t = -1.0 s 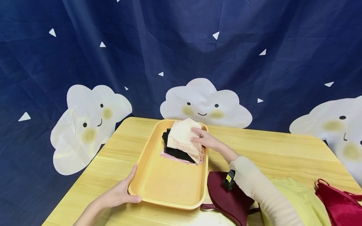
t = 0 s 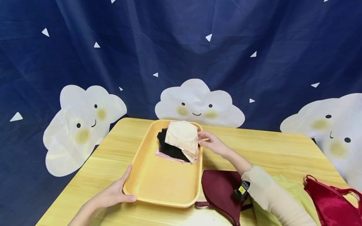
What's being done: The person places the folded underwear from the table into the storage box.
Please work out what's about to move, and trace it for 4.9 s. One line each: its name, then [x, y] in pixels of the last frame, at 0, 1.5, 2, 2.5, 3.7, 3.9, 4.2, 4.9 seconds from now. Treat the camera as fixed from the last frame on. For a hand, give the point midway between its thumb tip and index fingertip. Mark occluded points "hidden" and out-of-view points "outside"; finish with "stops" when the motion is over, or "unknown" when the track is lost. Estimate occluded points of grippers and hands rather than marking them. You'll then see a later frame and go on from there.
maroon bra: [223, 193] [223, 193] [226, 194] [228, 194] [233, 174] [234, 168] [234, 161] [230, 137]
right hand: [197, 138] [221, 167] [222, 175] [222, 177] [236, 158] [238, 152] [239, 146] [241, 121]

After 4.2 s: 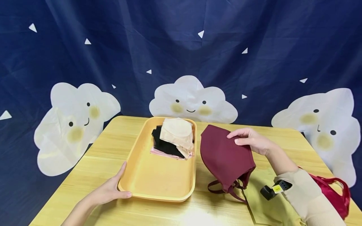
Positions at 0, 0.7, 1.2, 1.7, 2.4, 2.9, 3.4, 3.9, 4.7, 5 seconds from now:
maroon bra: [226, 154] [221, 131] [208, 120] [185, 100] [160, 134] [165, 153] [165, 169] [165, 173] stops
right hand: [231, 140] [232, 116] [221, 104] [200, 88] [167, 126] [168, 143] [165, 158] [162, 162] [161, 164] [164, 158]

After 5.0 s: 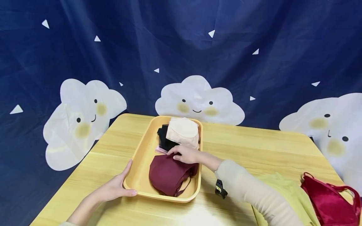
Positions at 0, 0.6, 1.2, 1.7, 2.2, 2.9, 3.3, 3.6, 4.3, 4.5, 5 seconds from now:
yellow-green bra: [288, 196] [288, 196] [288, 196] [288, 196] [288, 196] [288, 196] [288, 196] [299, 208] [296, 205] [296, 198] [297, 177]
right hand: [169, 158] [178, 155] [197, 160] [221, 154] [243, 163] [274, 181] [279, 186] [274, 184] [266, 179] [266, 171] [263, 151]

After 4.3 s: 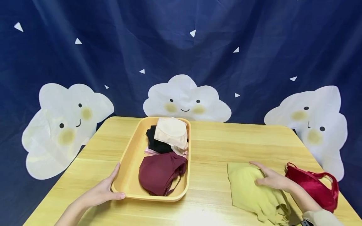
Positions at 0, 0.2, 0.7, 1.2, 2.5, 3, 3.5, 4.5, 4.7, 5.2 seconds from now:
yellow-green bra: [257, 190] [254, 183] [244, 163] [217, 146] [174, 143] [165, 152] [163, 161] [160, 170] stops
right hand: [252, 172] [251, 164] [247, 146] [224, 129] [179, 127] [168, 138] [163, 150] [159, 160] [159, 161] [168, 157]

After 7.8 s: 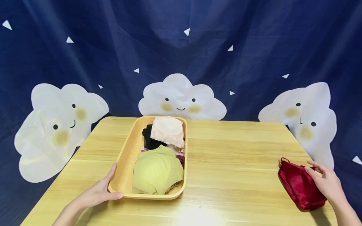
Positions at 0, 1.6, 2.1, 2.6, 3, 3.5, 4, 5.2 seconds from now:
red satin bra: [303, 186] [291, 191] [273, 169] [242, 147] [203, 146] [167, 153] [155, 160] [156, 170]
right hand: [306, 164] [291, 183] [275, 164] [248, 139] [210, 135] [172, 139] [158, 144] [156, 155]

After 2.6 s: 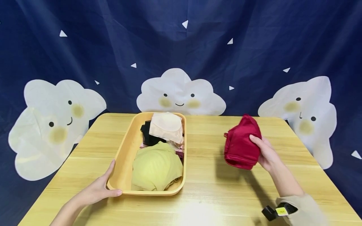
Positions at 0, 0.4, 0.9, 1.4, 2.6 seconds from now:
red satin bra: [243, 144] [203, 143] [166, 151] [154, 158] [155, 167]
right hand: [248, 135] [209, 132] [171, 136] [157, 141] [155, 152]

